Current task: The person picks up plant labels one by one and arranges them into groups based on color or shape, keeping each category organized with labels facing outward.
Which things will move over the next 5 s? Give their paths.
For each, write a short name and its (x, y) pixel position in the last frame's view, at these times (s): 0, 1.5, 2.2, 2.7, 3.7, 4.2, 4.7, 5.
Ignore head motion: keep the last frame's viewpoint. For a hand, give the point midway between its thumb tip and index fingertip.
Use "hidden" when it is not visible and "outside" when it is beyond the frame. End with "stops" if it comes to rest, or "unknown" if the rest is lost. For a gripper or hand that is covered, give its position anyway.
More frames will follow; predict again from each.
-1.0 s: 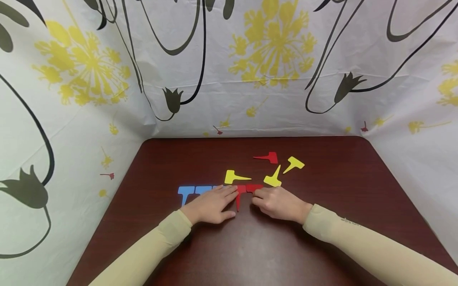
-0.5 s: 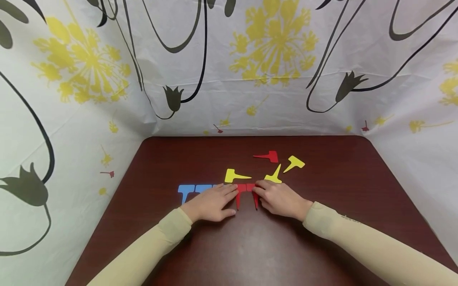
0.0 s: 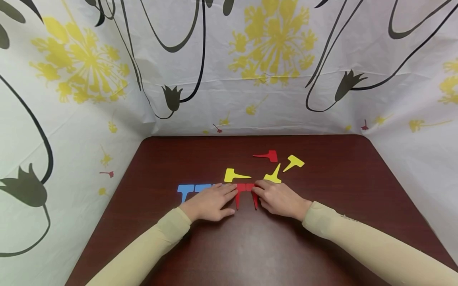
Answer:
left hand: (241, 202) (244, 202) (257, 208) (256, 210) unknown
right hand: (260, 195) (269, 159) (269, 157) (267, 158) (268, 160) stops

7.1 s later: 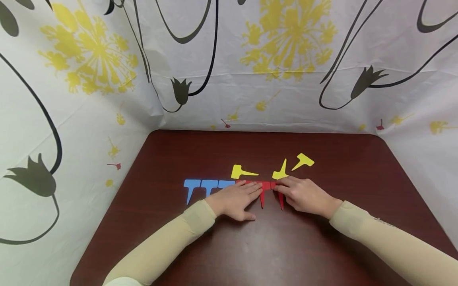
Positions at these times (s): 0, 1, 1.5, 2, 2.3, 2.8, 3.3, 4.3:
right hand: (284, 192) (283, 193) (283, 193) (281, 188) (274, 179) (263, 176) (262, 177) (266, 170)

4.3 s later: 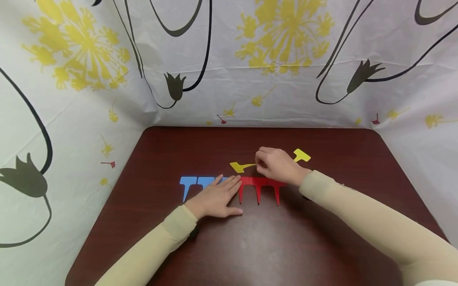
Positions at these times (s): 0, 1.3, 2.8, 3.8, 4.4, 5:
yellow T-shaped plant label: (242, 167) (294, 172) (296, 185) stops
left hand: (247, 197) (260, 196) (259, 198) (267, 198) (278, 197) (280, 197)
right hand: (262, 166) (315, 179) (302, 193) (299, 193) (298, 178) (285, 162)

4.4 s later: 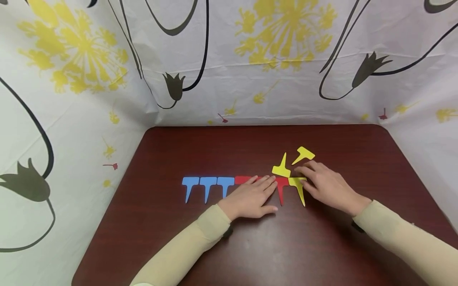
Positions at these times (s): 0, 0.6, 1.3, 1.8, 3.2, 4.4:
yellow T-shaped plant label: (282, 168) (282, 168) (281, 166) (281, 165) (278, 157) (304, 163)
right hand: (302, 177) (288, 160) (291, 165) (292, 165) (287, 161) (315, 174)

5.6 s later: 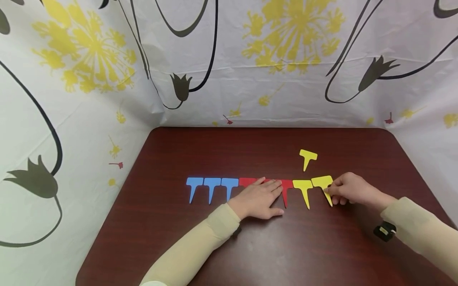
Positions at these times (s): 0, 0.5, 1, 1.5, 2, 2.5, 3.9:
right hand: (334, 195) (329, 183) (323, 187) (323, 186) (321, 181) (316, 174) (322, 174)

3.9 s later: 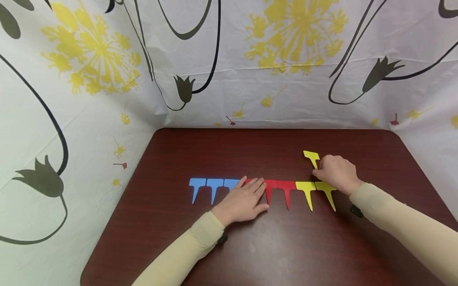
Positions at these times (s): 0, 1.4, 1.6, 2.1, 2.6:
yellow T-shaped plant label: (313, 159) (334, 171) (338, 173) (345, 183) (347, 188)
right hand: (325, 176) (350, 191) (352, 194) (362, 202) (363, 210)

